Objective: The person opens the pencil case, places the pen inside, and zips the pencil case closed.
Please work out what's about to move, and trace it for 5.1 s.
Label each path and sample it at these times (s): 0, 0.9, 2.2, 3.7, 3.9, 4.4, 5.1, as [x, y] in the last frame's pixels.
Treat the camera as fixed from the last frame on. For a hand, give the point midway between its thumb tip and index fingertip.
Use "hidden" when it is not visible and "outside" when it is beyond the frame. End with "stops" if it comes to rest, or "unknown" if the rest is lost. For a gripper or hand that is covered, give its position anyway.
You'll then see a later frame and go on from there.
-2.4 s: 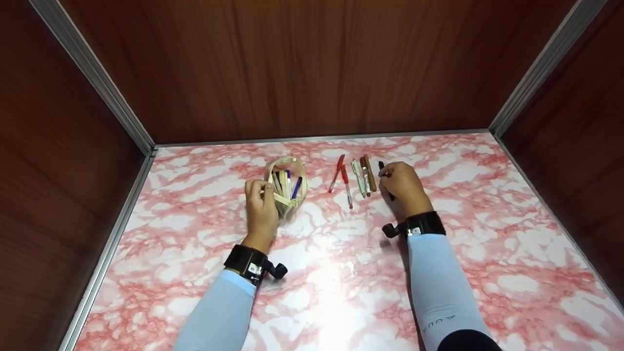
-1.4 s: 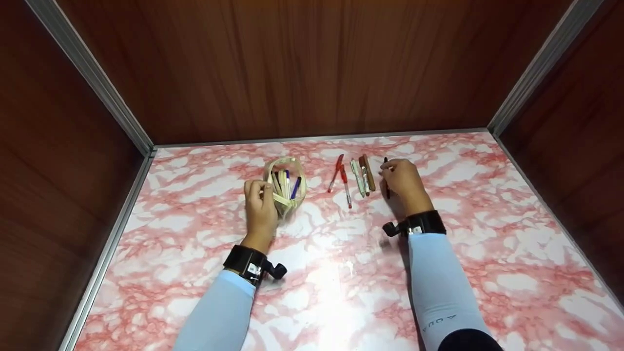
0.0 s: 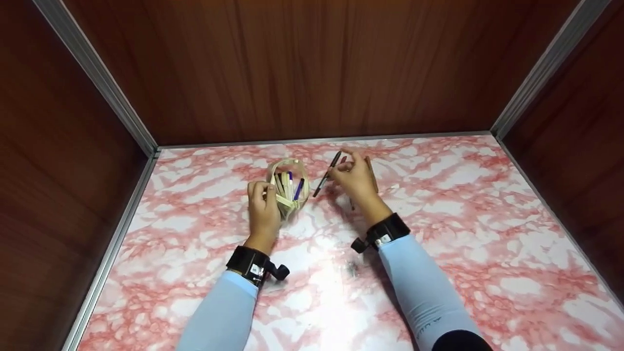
black pen: [327, 174] [283, 186] stops
right hand: [341, 156] [296, 176] [382, 165] [384, 174] [383, 173] [384, 178] [378, 163]

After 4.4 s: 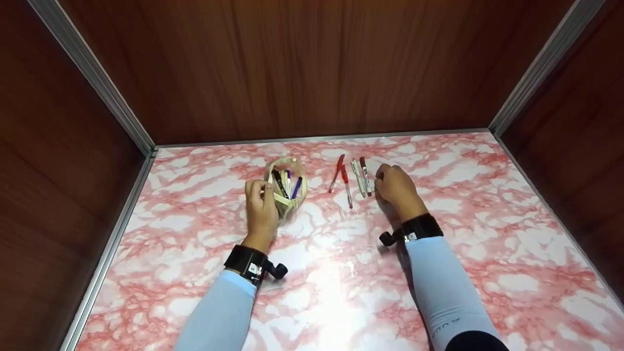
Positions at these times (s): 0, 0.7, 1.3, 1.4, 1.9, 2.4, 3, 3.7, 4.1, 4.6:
golden brown pen: [374, 177] [368, 177] [310, 182] [303, 187] [283, 181] stops
right hand: [382, 176] [375, 161] [326, 165] [316, 169] [292, 184] [327, 173] [371, 159] [375, 168] stops

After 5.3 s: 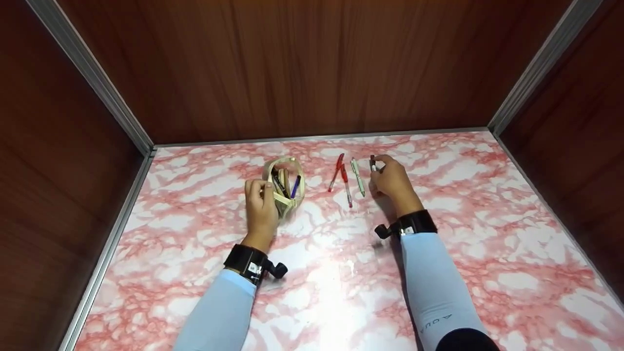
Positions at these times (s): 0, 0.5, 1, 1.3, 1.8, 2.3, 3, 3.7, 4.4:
white marker with brown cap: [373, 173] [361, 161] [323, 171] [309, 174] [283, 184] stops
right hand: [378, 162] [370, 148] [335, 157] [319, 161] [288, 185] [328, 170] [366, 164] [366, 168] [369, 174]

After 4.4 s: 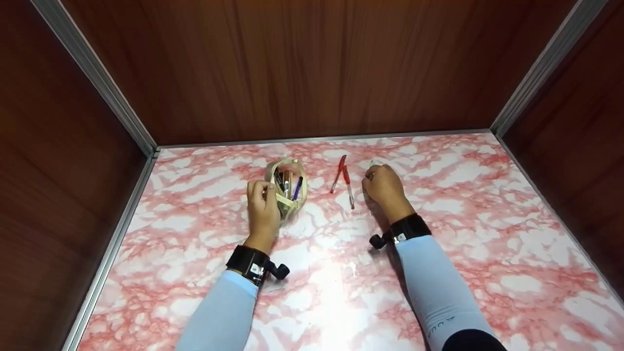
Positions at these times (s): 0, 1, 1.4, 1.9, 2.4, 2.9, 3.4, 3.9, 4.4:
pale green pen: [370, 174] [367, 176] [345, 171] [308, 177] [284, 184] stops
right hand: [371, 175] [369, 168] [350, 165] [315, 171] [294, 184] [316, 174] [357, 168] [351, 175] [356, 172]

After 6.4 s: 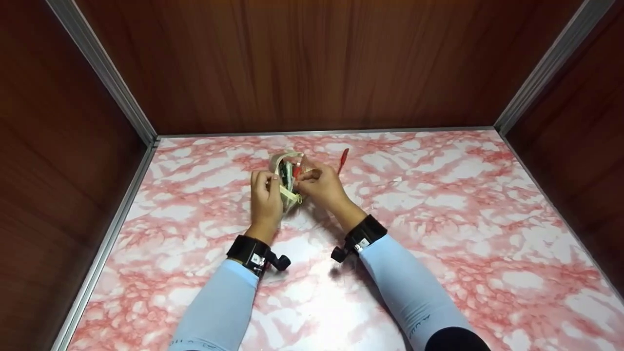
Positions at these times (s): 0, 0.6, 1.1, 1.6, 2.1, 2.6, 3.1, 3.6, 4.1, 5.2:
red-capped clear pen: [340, 167] [340, 167] [340, 167] [344, 167] [353, 171] [356, 172] [353, 171] [324, 165] [294, 175] [292, 175]
right hand: [303, 171] [320, 171] [336, 168] [340, 174] [358, 174] [360, 166] [356, 164] [328, 161] [298, 178] [307, 185]

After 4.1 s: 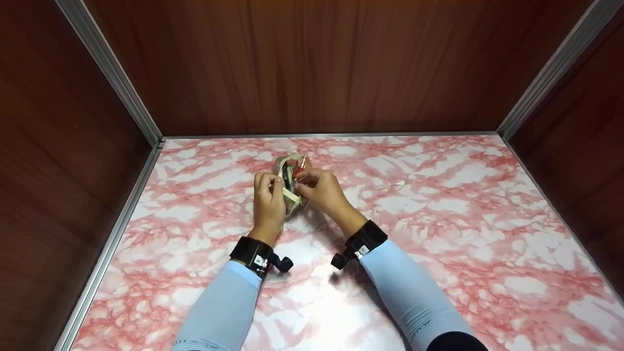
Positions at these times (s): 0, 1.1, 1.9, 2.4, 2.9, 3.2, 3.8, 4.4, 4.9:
translucent cream zip pencil case: [292, 183] [292, 183] [310, 169] [308, 170] [309, 168] [309, 169] [307, 170] [309, 171] hidden
purple-capped pen: hidden [307, 186] hidden hidden [327, 159] [328, 161] hidden hidden hidden
left hand: [286, 177] [284, 176] [309, 184] [299, 183] [300, 183] [298, 183] [300, 184] [302, 187] unknown
right hand: [302, 181] [310, 187] [322, 172] [315, 176] [308, 185] [308, 182] [306, 162] [320, 149] unknown

